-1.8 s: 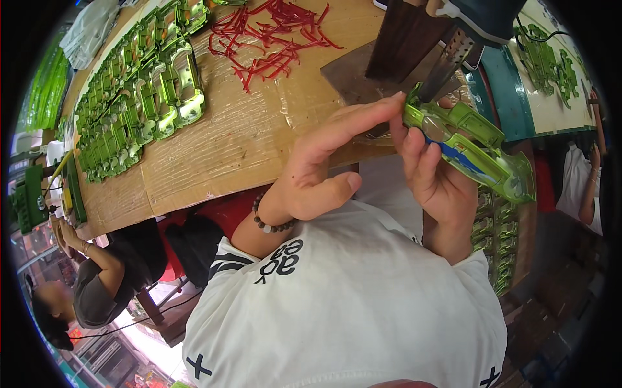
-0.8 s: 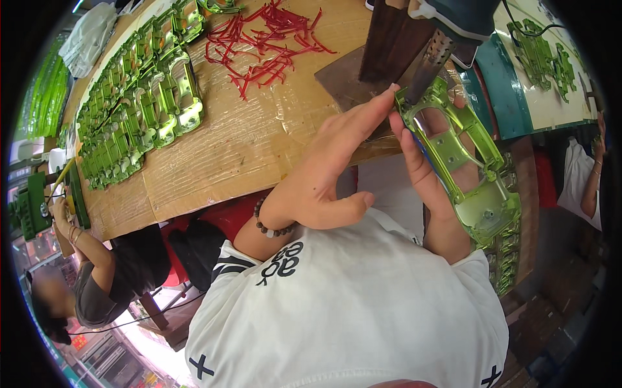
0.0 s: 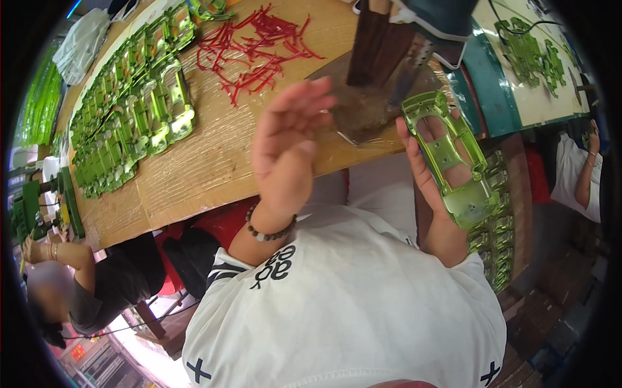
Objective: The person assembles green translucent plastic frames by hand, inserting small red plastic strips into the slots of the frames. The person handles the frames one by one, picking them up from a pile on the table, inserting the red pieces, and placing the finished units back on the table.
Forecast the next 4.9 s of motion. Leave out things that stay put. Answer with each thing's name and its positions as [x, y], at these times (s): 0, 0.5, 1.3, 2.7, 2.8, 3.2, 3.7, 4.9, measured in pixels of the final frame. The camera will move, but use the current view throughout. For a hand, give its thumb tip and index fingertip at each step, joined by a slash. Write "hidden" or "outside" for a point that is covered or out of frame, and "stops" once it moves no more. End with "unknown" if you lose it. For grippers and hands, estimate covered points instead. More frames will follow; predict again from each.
green toy car shell: [448, 158] [501, 74] [512, 44] hidden hidden hidden hidden hidden
green toy car shell: [176, 101] [176, 101] [176, 101] [171, 151] [170, 152] [178, 157] [245, 222] [267, 222]
thin red plastic strip: hidden hidden hidden [236, 91] [237, 92] [270, 95] [319, 152] [323, 185]
left hand: [317, 147]/[306, 80] [286, 143]/[281, 85] [293, 143]/[295, 102] [219, 150]/[175, 135] [219, 145]/[171, 131] [228, 158]/[181, 132] [272, 255]/[261, 172] [280, 256]/[281, 173]
right hand: [460, 124]/[435, 99] [503, 55]/[494, 48] [499, 59]/[499, 39] [257, 87]/[252, 79] [255, 85]/[250, 78] [271, 107]/[271, 91] [320, 173]/[323, 145] [340, 165]/[317, 166]

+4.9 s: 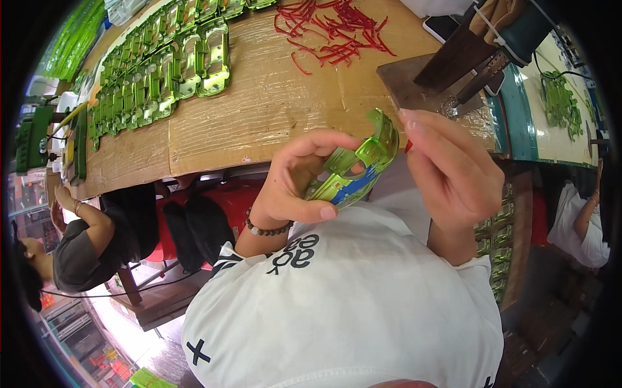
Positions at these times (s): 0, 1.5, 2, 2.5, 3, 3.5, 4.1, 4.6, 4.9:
green toy car shell: [356, 165] [330, 162] [326, 165] [323, 160] [390, 173] [478, 140] [489, 145] stops
thin red plastic strip: [408, 145] [396, 124] [387, 157] [368, 142] hidden hidden hidden hidden hidden
left hand: [334, 217]/[352, 137] [324, 213]/[335, 141] [322, 216]/[335, 146] [330, 212]/[337, 138] [372, 226]/[369, 156] [418, 129]/[405, 78] [412, 182]/[414, 95] [413, 186]/[419, 98] [415, 187]/[428, 97]
right hand: [419, 136]/[415, 124] [391, 142]/[389, 134] [387, 152]/[389, 136] [377, 155]/[372, 135] [402, 165]/[406, 127] [465, 119]/[434, 103] [484, 124]/[432, 101] [482, 121]/[436, 101] [478, 120]/[441, 102]

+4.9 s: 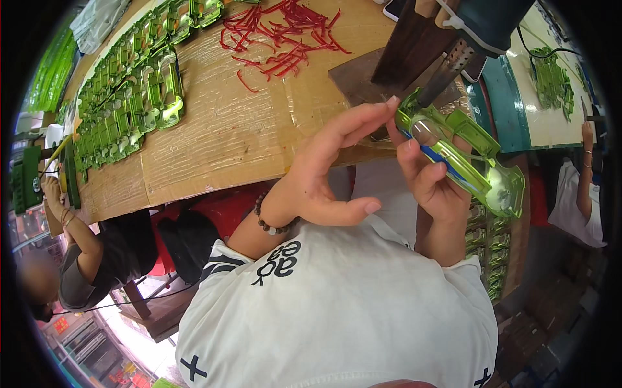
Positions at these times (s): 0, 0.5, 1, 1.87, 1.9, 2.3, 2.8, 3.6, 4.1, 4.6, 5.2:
green toy car shell: [459, 153] [459, 157] [456, 158] [462, 160] [462, 161] [491, 141] [541, 79] hidden hidden hidden hidden
green toy car shell: [168, 88] [168, 88] [168, 88] [168, 88] [168, 88] [168, 88] [168, 88] [207, 121] [213, 116] [277, 168] [294, 179]
thin red plastic strip: [245, 82] [245, 82] [245, 82] [245, 82] [245, 82] [245, 82] [245, 82] [245, 82] [259, 149] [302, 198] [325, 231]
left hand: [374, 206]/[379, 103] [386, 198]/[387, 100] [384, 199]/[384, 99] [383, 202]/[390, 104] [383, 202]/[391, 104] [340, 157]/[316, 76] [337, 128]/[328, 73] [245, 168]/[207, 142] [232, 139]/[170, 112] [290, 200]/[251, 144] [302, 216]/[277, 144]
right hand: [453, 114]/[403, 101] [471, 120]/[433, 102] [469, 112]/[424, 94] [475, 130]/[435, 99] [475, 132]/[435, 101] [517, 122]/[489, 94] [541, 76]/[551, 71] [254, 97]/[255, 88] [291, 155]/[274, 117] [335, 207]/[316, 155] [357, 203]/[337, 192]

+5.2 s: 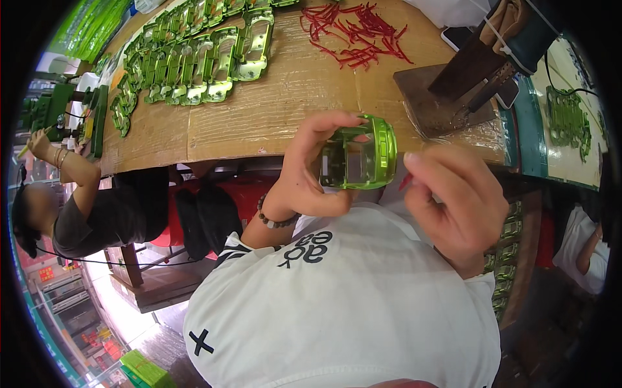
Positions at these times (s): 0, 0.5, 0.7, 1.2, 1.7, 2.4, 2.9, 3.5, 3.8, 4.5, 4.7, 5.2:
green toy car shell: [357, 153] [369, 175] [373, 170] [377, 167] [379, 156] [381, 156] [382, 161] [383, 160] [396, 165] [476, 163] [481, 158] [488, 160]
thin red plastic strip: [405, 180] [399, 178] [397, 177] [399, 175] [405, 166] [412, 155] [410, 157] [408, 160] [425, 152] hidden hidden hidden
left hand: [354, 191]/[350, 118] [353, 218]/[383, 142] [359, 214]/[384, 136] [366, 209]/[387, 131] [375, 196]/[391, 123] [379, 204]/[387, 124] [379, 205]/[388, 129] [373, 205]/[385, 130] [381, 209]/[394, 136] [425, 142]/[421, 98] [413, 136]/[422, 94] [413, 151]/[431, 102]
right hand: [417, 176]/[414, 155] [409, 175]/[407, 165] [394, 178]/[408, 158] [377, 190]/[413, 148] [381, 158]/[407, 126] [402, 171]/[418, 143] [401, 181]/[421, 150] [371, 188]/[414, 141] [373, 198]/[429, 157] [481, 132]/[455, 118] [475, 122]/[442, 110] [482, 124]/[439, 108]

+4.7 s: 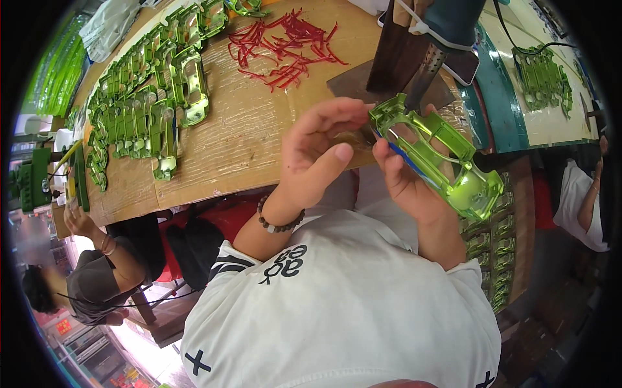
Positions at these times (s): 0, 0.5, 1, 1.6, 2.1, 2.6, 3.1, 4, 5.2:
green toy car shell: [435, 157] [445, 160] [448, 160] [448, 163] [447, 160] [451, 164] [454, 163] [509, 89] hidden
left hand: [349, 152]/[355, 101] [344, 173]/[363, 109] [349, 183]/[365, 114] [345, 184]/[368, 121] [376, 192]/[379, 105] [377, 196]/[382, 106] [381, 201]/[386, 107] [322, 134]/[322, 89] [187, 139]/[180, 154]
right hand: [429, 112]/[385, 110] [438, 111]/[381, 109] [440, 113]/[384, 109] [440, 114]/[386, 115] [458, 113]/[424, 100] [461, 114]/[426, 101] [467, 119]/[433, 106] [512, 79]/[513, 73] [291, 123]/[282, 105]

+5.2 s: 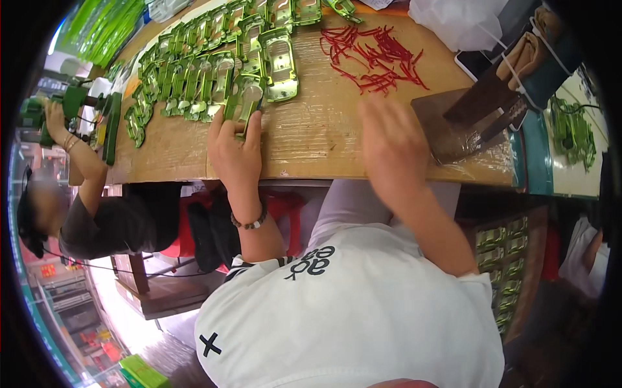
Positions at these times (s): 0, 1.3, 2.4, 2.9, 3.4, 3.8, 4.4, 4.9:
green toy car shell: [243, 102] [406, 142] [409, 239] [413, 241] [419, 240] [421, 236] [419, 200] [425, 183]
thin red plastic strip: hidden [441, 183] [449, 233] hidden hidden hidden [439, 165] hidden
left hand: [258, 115]/[244, 128] [366, 161]/[364, 176] [383, 202]/[384, 237] [392, 205]/[386, 239] [390, 201]/[387, 235] [389, 189]/[407, 234] [372, 166]/[413, 191] [411, 211]/[393, 175]
right hand: [373, 128]/[372, 110] [435, 167]/[443, 158] [452, 242]/[468, 243] [452, 268]/[471, 246] [451, 286]/[471, 241] [451, 291]/[471, 236] [419, 222]/[461, 177] [419, 206]/[457, 160]

